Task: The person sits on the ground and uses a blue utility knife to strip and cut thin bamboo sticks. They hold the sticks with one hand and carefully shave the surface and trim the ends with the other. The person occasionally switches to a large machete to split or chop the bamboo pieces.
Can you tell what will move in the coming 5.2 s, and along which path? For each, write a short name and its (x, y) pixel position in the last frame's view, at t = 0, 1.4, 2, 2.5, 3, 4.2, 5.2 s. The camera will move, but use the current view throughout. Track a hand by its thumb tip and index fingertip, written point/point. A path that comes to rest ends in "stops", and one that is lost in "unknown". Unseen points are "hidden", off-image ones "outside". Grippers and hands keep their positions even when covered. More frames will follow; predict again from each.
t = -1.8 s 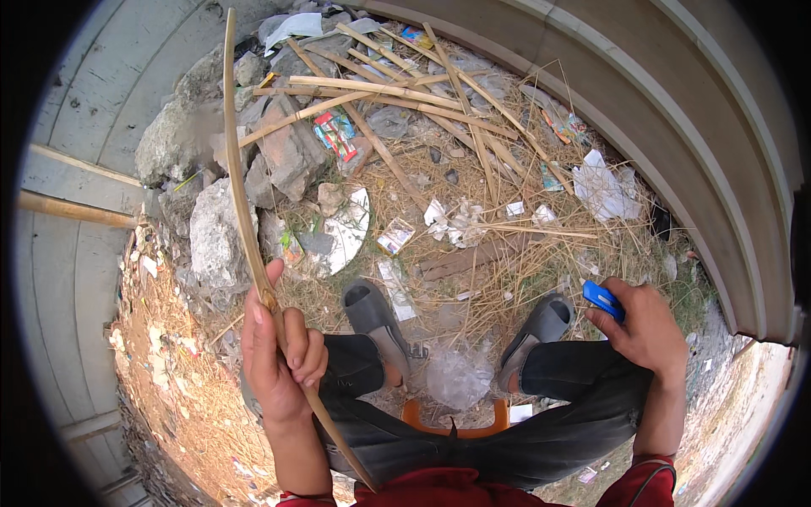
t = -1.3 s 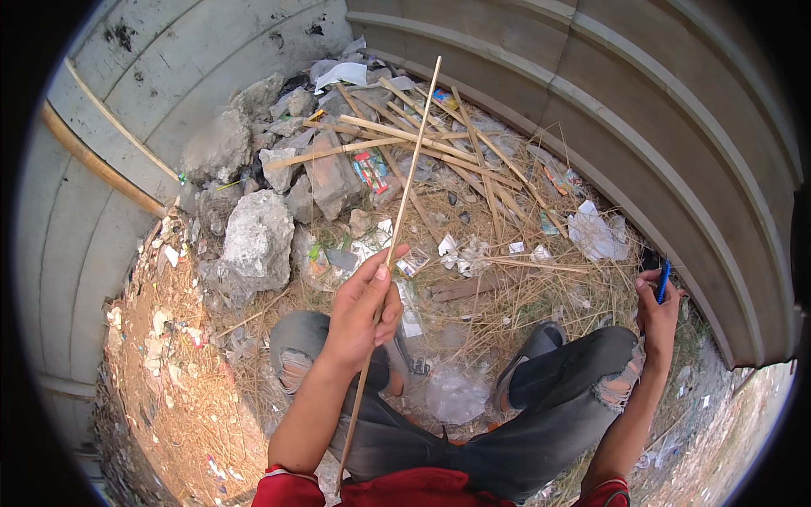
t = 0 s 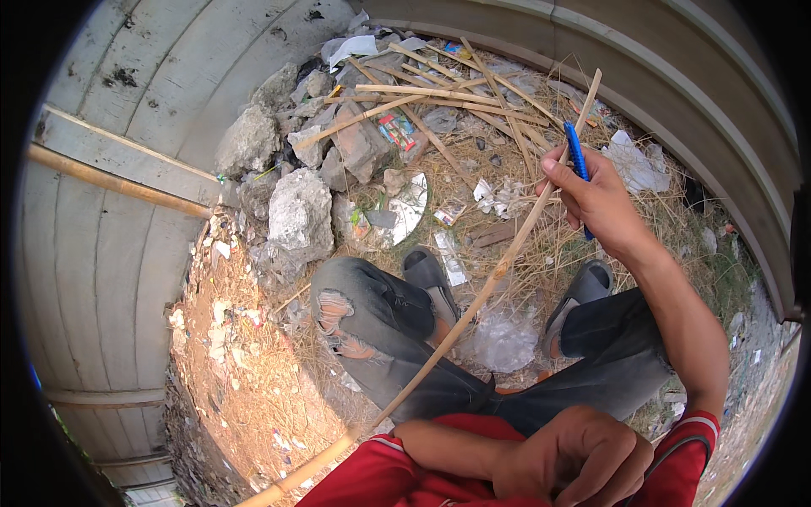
long thin bamboo strip: (497, 276) (488, 218) (538, 259) (465, 207) (479, 202) (491, 207) (495, 205)
blue utility knife: (579, 165) (529, 217) (654, 105) (544, 159) (506, 213) (564, 122) (541, 139)
left hand: outside/(551, 496) (493, 228)/(496, 201) (511, 277)/(521, 248) (468, 234)/(467, 203) (482, 226)/(483, 199) (477, 244)/(488, 221) (474, 252)/(487, 227)
right hand: (546, 160)/(546, 165) (516, 222)/(543, 222) (634, 106)/(645, 139) (539, 172)/(552, 177) (499, 219)/(519, 209) (551, 113)/(560, 138) (529, 137)/(551, 175)

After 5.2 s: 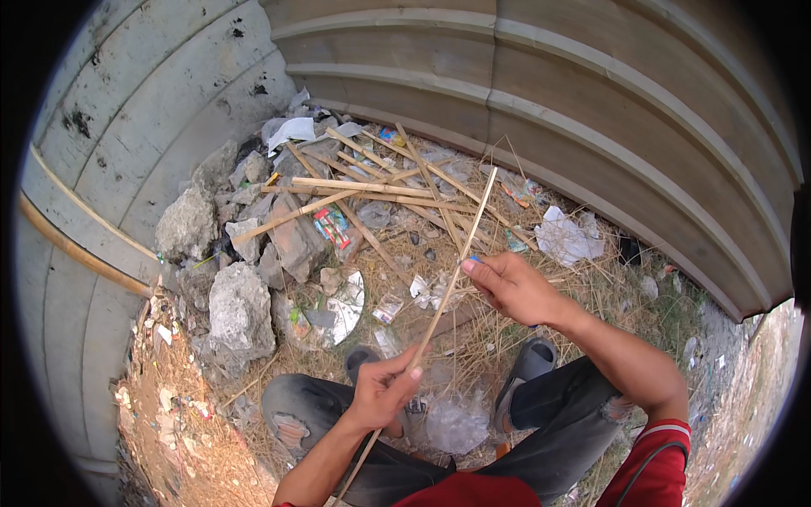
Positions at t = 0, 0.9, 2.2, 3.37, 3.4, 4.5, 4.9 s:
blue utility knife: (476, 261) (504, 296) (481, 279) (480, 289) (482, 290) (490, 337) (489, 339)
right hand: (465, 264)/(487, 293) (477, 261)/(501, 302) (469, 283)/(489, 308) (469, 293)/(488, 316) (469, 294)/(488, 316) (464, 309)/(474, 346) (462, 309)/(477, 347)

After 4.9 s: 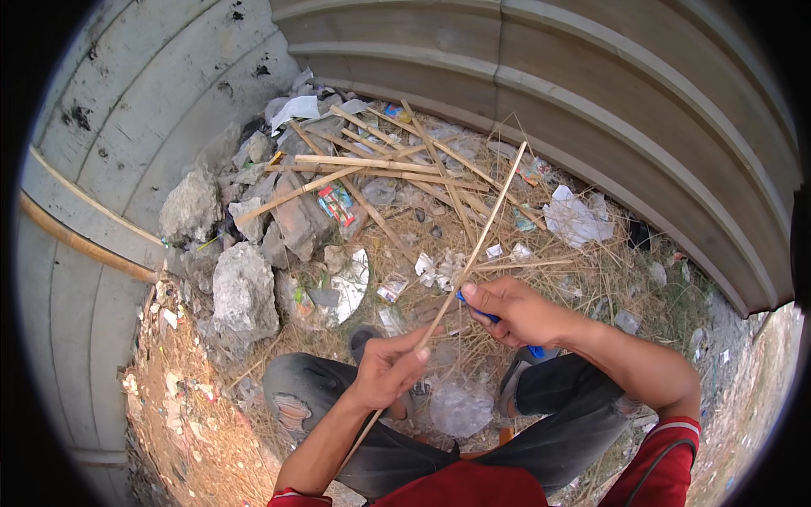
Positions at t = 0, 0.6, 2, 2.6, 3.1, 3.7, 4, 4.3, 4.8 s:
long thin bamboo strip: (449, 302) (448, 302) (443, 297) (447, 293) (449, 296) (452, 299) (448, 300) (440, 294) (319, 250)
blue utility knife: (494, 319) (495, 324) (473, 341) (450, 309) (478, 340) (476, 343) (478, 341) (465, 295) (502, 238)
left hand: (425, 350)/(440, 327) (426, 350)/(440, 323) (422, 347)/(436, 320) (424, 344)/(437, 316) (426, 347)/(438, 317) (429, 349)/(442, 320) (427, 344)/(441, 317) (429, 331)/(434, 301) (328, 281)/(317, 246)
right hand: (467, 287)/(482, 328) (464, 293)/(479, 330) (450, 313)/(454, 345) (445, 312)/(463, 339) (448, 309)/(476, 345) (448, 319)/(470, 350) (447, 314)/(475, 348) (445, 305)/(465, 319) (507, 254)/(516, 254)

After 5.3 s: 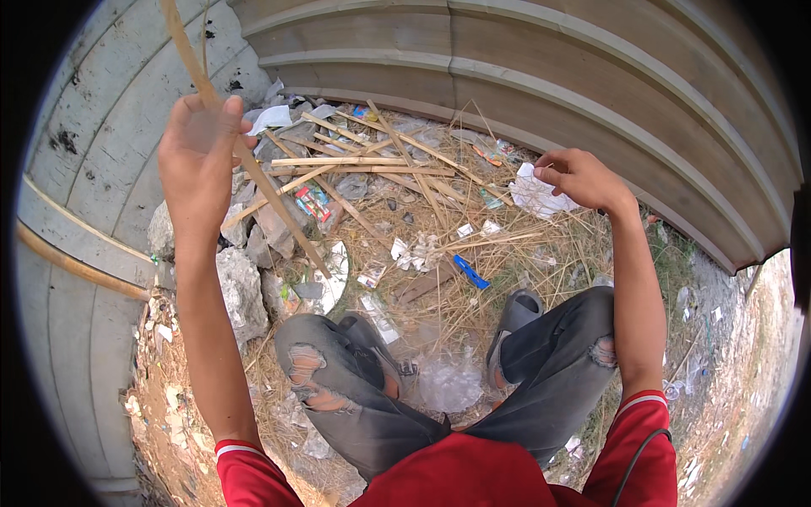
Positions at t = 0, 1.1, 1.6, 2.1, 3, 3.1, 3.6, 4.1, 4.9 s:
long thin bamboo strip: (238, 150) (401, 153) (339, 170) (326, 176) (308, 191) (306, 189) (315, 178) (322, 177) (310, 180)
large machete: hidden hidden hidden (642, 303) (373, 262) (381, 260) (374, 261) (422, 202) (373, 264)
left hand: (232, 105)/(222, 104) (409, 147)/(404, 142) (334, 154)/(330, 148) (320, 162)/(315, 164) (301, 187)/(300, 185) (300, 183)/(297, 183) (315, 176)/(308, 179) (319, 171)/(311, 176) (306, 178)/(301, 181)
right hand: (537, 176)/(540, 175) (578, 355)/(591, 359) (578, 367)/(588, 372) (643, 340)/(636, 351) (406, 317)/(407, 339) (419, 303)/(416, 328) (396, 331)/(405, 341) (405, 330)/(415, 338) (392, 330)/(399, 340)

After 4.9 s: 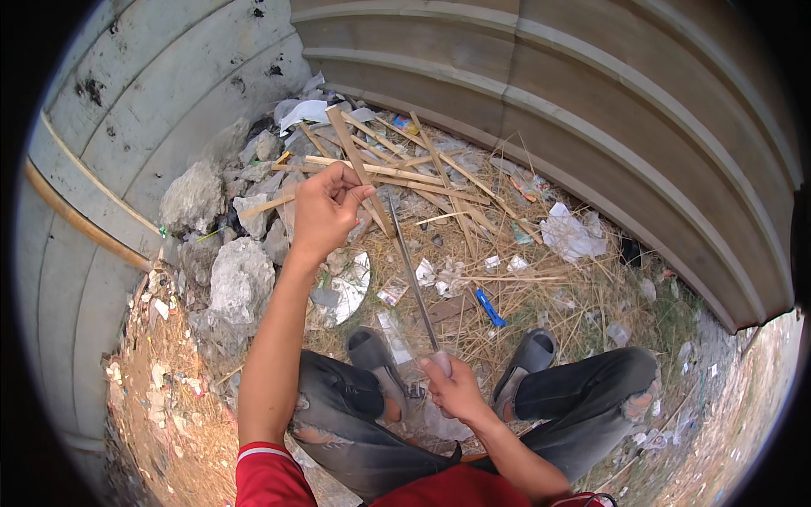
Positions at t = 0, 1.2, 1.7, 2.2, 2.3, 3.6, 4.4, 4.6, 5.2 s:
large machete: (417, 289) (417, 302) (420, 264) (415, 266) (421, 304) (429, 263) (414, 276) (414, 297) (422, 302)
left hand: (365, 187)/(359, 189) (363, 192)/(360, 193) (364, 192)/(357, 191) (357, 192)/(355, 193) (355, 194)/(356, 192) (359, 186)/(346, 191) (364, 187)/(350, 195) (353, 186)/(339, 194) (351, 187)/(338, 196)

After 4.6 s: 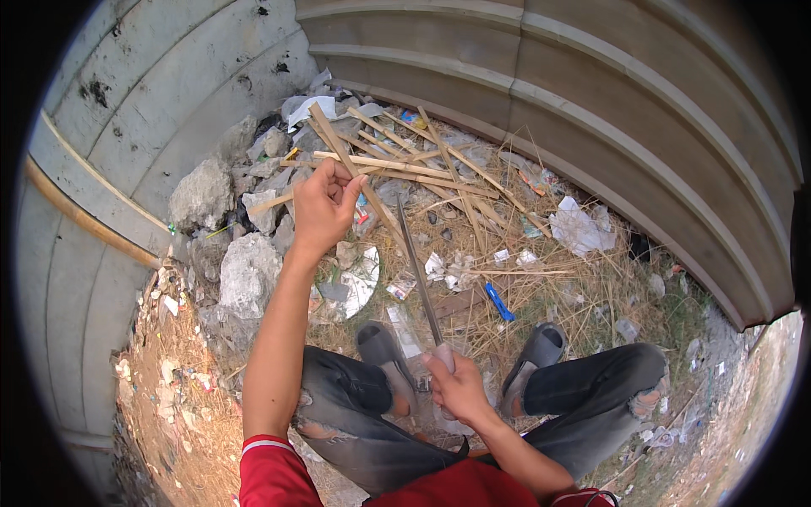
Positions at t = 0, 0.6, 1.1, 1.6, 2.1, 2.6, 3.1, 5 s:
long thin bamboo strip: (364, 188) (365, 191) (368, 191) (373, 190) (374, 189) (369, 191) (374, 191) (383, 193)
large machete: (423, 292) (431, 296) (437, 307) (436, 318) (437, 332) (450, 323) (454, 282) (450, 326)
right hand: (426, 360)/(432, 370) (432, 355)/(434, 366) (437, 350)/(440, 362) (431, 355)/(434, 362) (430, 355)/(437, 363) (438, 359)/(438, 369) (442, 350)/(446, 355) (441, 356)/(445, 365)

